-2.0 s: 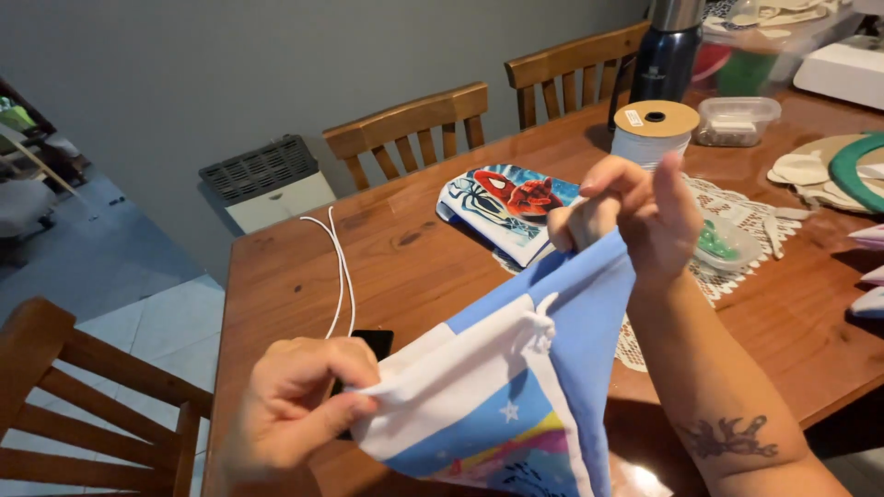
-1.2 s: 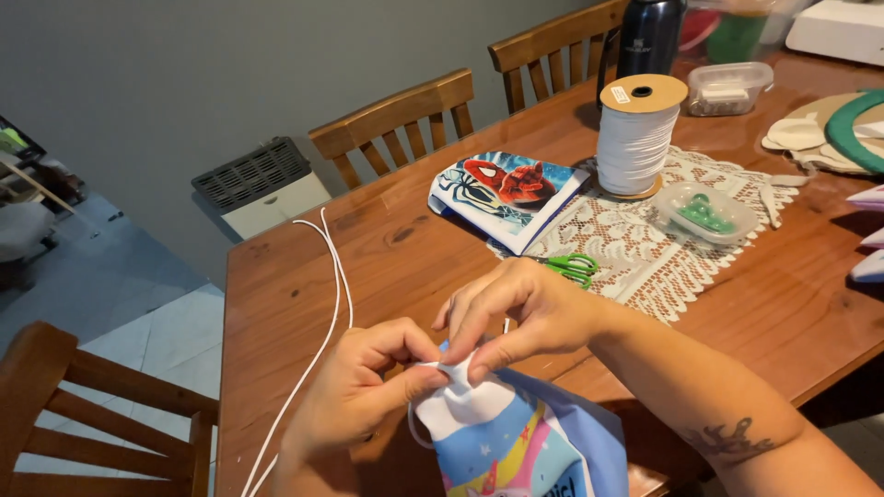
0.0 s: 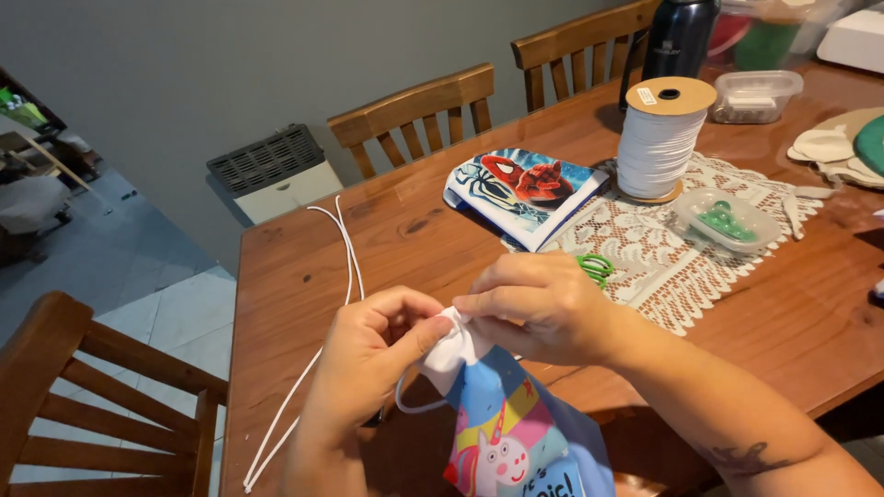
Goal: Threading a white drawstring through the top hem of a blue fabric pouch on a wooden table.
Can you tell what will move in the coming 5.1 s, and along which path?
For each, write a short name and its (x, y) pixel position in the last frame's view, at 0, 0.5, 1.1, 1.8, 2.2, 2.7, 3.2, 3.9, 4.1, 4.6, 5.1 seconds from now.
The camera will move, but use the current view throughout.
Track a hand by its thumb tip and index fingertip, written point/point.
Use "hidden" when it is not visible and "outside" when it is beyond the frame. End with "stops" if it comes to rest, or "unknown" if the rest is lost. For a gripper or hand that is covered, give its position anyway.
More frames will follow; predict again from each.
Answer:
blue printed fabric pouch: (518, 435) (519, 441) (524, 442) (519, 443) (520, 445) (512, 438) (523, 396) (533, 437) (540, 440) (536, 430) (543, 427)
white drawstring: (406, 406) (411, 429) (412, 416) (406, 418) (422, 430) (416, 427) (417, 434) (418, 444) (424, 448) (408, 439) (426, 431)
left hand: (452, 324)/(446, 325) (451, 350)/(451, 338) (460, 352)/(456, 342) (452, 366)/(451, 367) (466, 373)/(452, 333) (455, 353)/(445, 369) (367, 401)/(358, 422) (461, 365)/(450, 360) (477, 393)/(440, 344) (454, 361)/(431, 355) (451, 353)/(446, 341)
right hand: (466, 313)/(461, 306) (475, 348)/(465, 339) (474, 358)/(470, 346) (483, 371)/(464, 364) (483, 369)/(459, 361) (485, 359)/(454, 333) (635, 170)/(550, 212) (478, 364)/(459, 345) (474, 378)/(442, 366) (470, 362)/(456, 346) (478, 342)/(464, 335)

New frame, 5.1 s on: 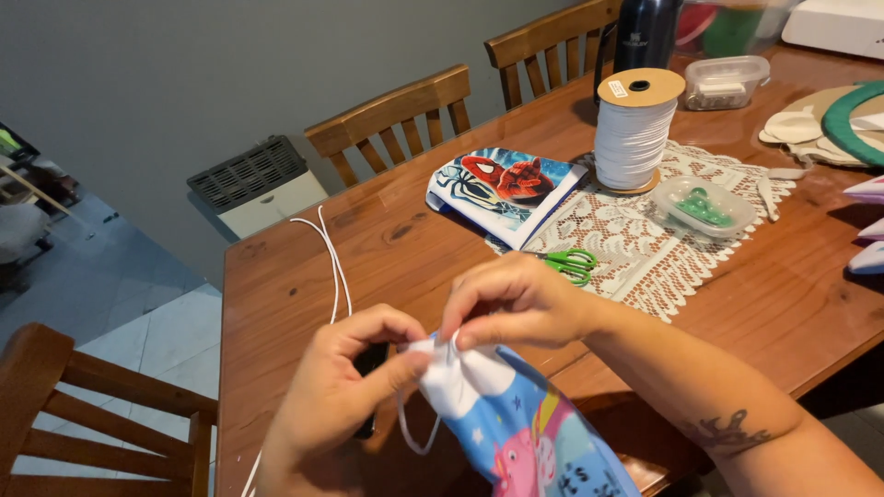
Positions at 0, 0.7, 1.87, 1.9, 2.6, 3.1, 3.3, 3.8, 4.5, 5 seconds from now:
blue printed fabric pouch: (528, 428) (528, 439) (501, 398) (486, 392) (466, 307) (494, 286) (505, 277) (477, 201) (506, 320) (506, 320)
white drawstring: (412, 442) (434, 433) hidden hidden (326, 343) (324, 258) (321, 251) (293, 241) (470, 433) (467, 431)
left hand: (433, 360)/(428, 348) (428, 352)/(440, 343) (355, 305)/(361, 312) (335, 303)/(342, 309) (273, 290)/(281, 287) (246, 281)/(252, 278) (230, 284)/(234, 281) (197, 286)/(200, 285) (484, 485)/(486, 496) (488, 486)/(495, 488)
right hand: (458, 347)/(444, 342) (479, 337)/(459, 337) (472, 297)/(472, 287) (478, 293)/(489, 282) (552, 202)/(567, 198) (589, 167)/(610, 172) (598, 161)/(620, 162) (561, 100)/(580, 100) (517, 480)/(504, 454) (503, 476)/(489, 461)

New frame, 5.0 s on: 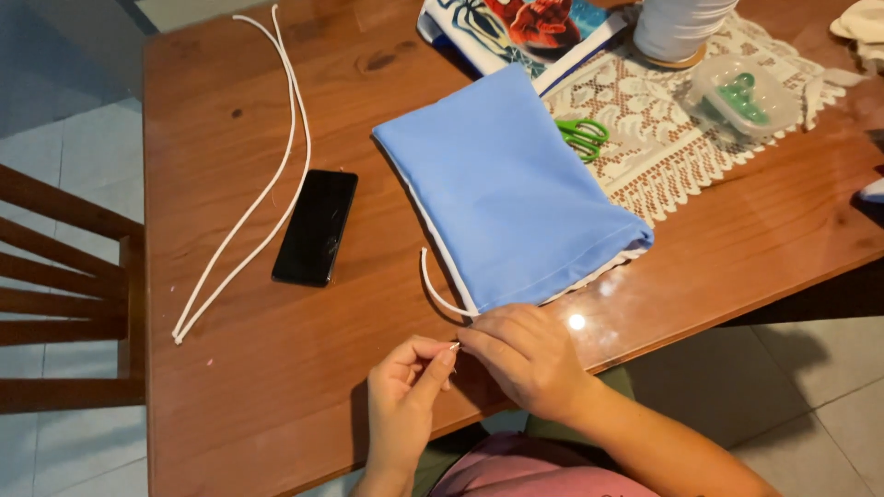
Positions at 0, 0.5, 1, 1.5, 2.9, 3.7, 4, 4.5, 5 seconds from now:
white drawstring: (439, 300) (440, 299) (462, 319) (453, 282) (425, 275) (446, 271) (445, 272) (440, 277) (442, 267)
left hand: (451, 352)/(457, 354) (469, 356)/(473, 355) (419, 319)/(429, 288) (430, 262)/(427, 299) (422, 232)/(433, 227) (454, 271)/(459, 269) (457, 273)/(455, 279) (457, 271)/(453, 280) (452, 260)/(462, 260)
right hand: (475, 348)/(462, 332) (472, 357)/(469, 313) (472, 354)/(474, 350) (473, 272)/(469, 273) (422, 308)/(438, 306) (457, 277)/(457, 253) (467, 269)/(441, 246) (465, 269)/(450, 260) (470, 249)/(467, 250)

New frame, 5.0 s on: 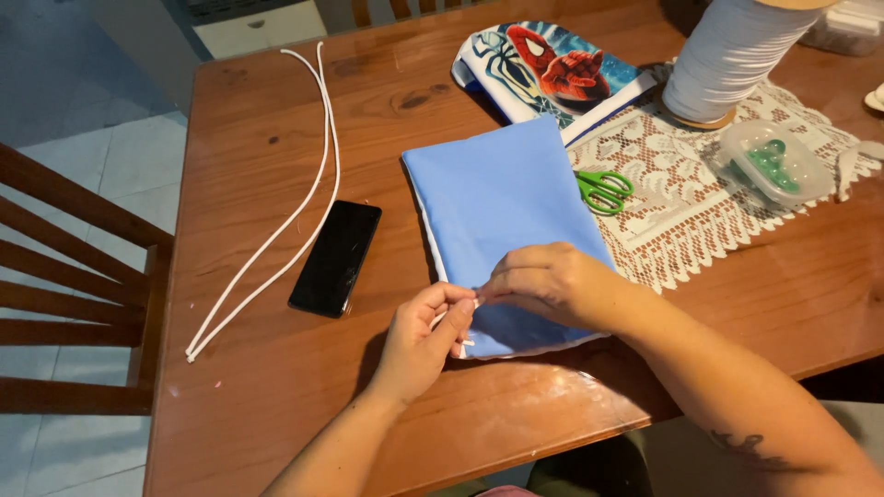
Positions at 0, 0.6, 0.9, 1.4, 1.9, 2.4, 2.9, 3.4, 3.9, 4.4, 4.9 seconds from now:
blue printed fabric pouch: (506, 221) (536, 287) (513, 289) (473, 315) (459, 322) (458, 318) (467, 320) (471, 329) (493, 331) (493, 346) (484, 332)
white drawstring: (459, 309) (538, 193) (553, 184) (459, 175) (455, 204) (441, 200) (468, 197) (504, 218) (488, 259) (486, 239) (521, 209)
left hand: (468, 302)/(478, 303) (524, 221)/(535, 178) (510, 218)/(513, 233) (454, 164)/(464, 163) (469, 215)/(472, 201) (452, 210)/(458, 203) (462, 188)/(472, 187) (492, 212)/(513, 190) (498, 248)/(509, 244) (497, 248)/(493, 237) (505, 220)/(521, 209)
right hand: (488, 295)/(485, 295) (587, 178)/(580, 156) (618, 160)/(618, 132) (486, 218)/(484, 209) (501, 197)/(484, 174) (491, 204)/(475, 182) (506, 188)/(488, 182) (522, 207)/(507, 212) (514, 246)/(519, 231) (521, 234)/(529, 229) (535, 199)/(561, 190)

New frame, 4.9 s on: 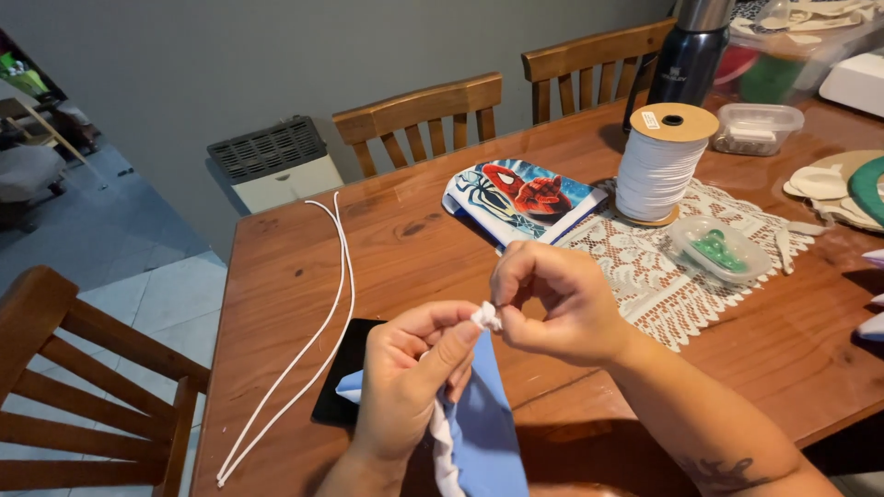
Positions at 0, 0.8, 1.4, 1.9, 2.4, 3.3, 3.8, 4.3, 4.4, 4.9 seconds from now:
blue printed fabric pouch: (477, 421) (484, 426) (486, 428) (477, 425) (474, 416) (458, 393) (465, 429) stops
white drawstring: (485, 318) (469, 311) (471, 320) (472, 315) (480, 315) (449, 286) (488, 318) (479, 321) (474, 322) (459, 338)
left hand: (474, 327)/(488, 317) (462, 319)/(468, 319) (473, 329)/(464, 326) (458, 330)/(460, 318) (458, 324)/(456, 315) (402, 303)/(402, 295) (472, 327)/(481, 326) (468, 332)/(475, 336) (465, 331)/(472, 335) (468, 337)/(470, 345)
right hand: (493, 310)/(508, 302) (482, 311)/(490, 315) (483, 319)/(493, 319) (486, 329)/(471, 286) (483, 321)/(501, 311) (500, 282)/(492, 267) (489, 318)/(486, 314) (500, 314)/(495, 317) (496, 318)/(483, 314) (506, 321)/(479, 311)

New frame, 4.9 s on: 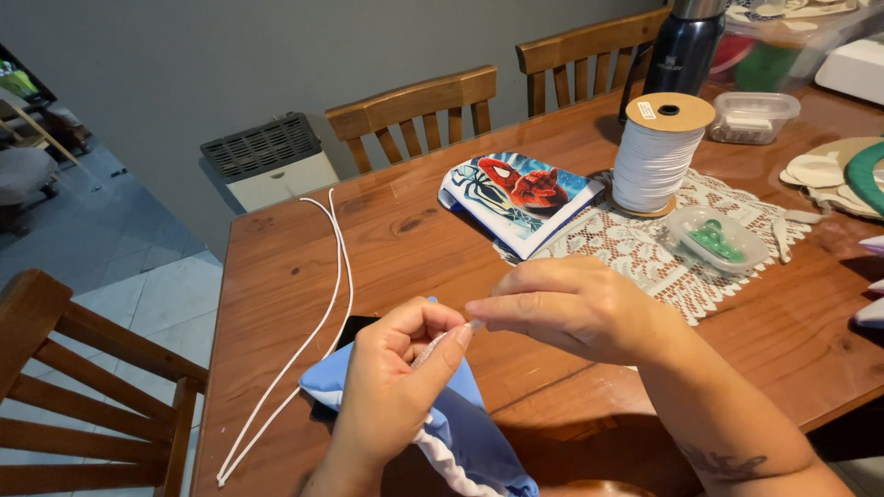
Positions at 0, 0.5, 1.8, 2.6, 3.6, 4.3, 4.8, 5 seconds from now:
blue printed fabric pouch: (459, 425) (450, 407) (456, 378) (471, 405) (470, 419) (482, 395) (451, 389) (461, 394)
white drawstring: (456, 334) (476, 300) (429, 303) (474, 334) (466, 299) (467, 283) (460, 282) (469, 289)
left hand: (466, 332)/(468, 341) (451, 323)/(470, 307) (437, 301)/(436, 300) (475, 329)/(479, 319) (469, 312)/(470, 298) (464, 307)/(467, 283) (449, 295)/(452, 295) (459, 302)/(460, 301)
right hand: (503, 315)/(475, 307) (513, 284)/(507, 272) (461, 309)/(446, 292) (486, 329)/(487, 316) (482, 286)/(481, 285) (479, 274)/(487, 273) (487, 284)/(477, 268) (484, 278)/(483, 276)

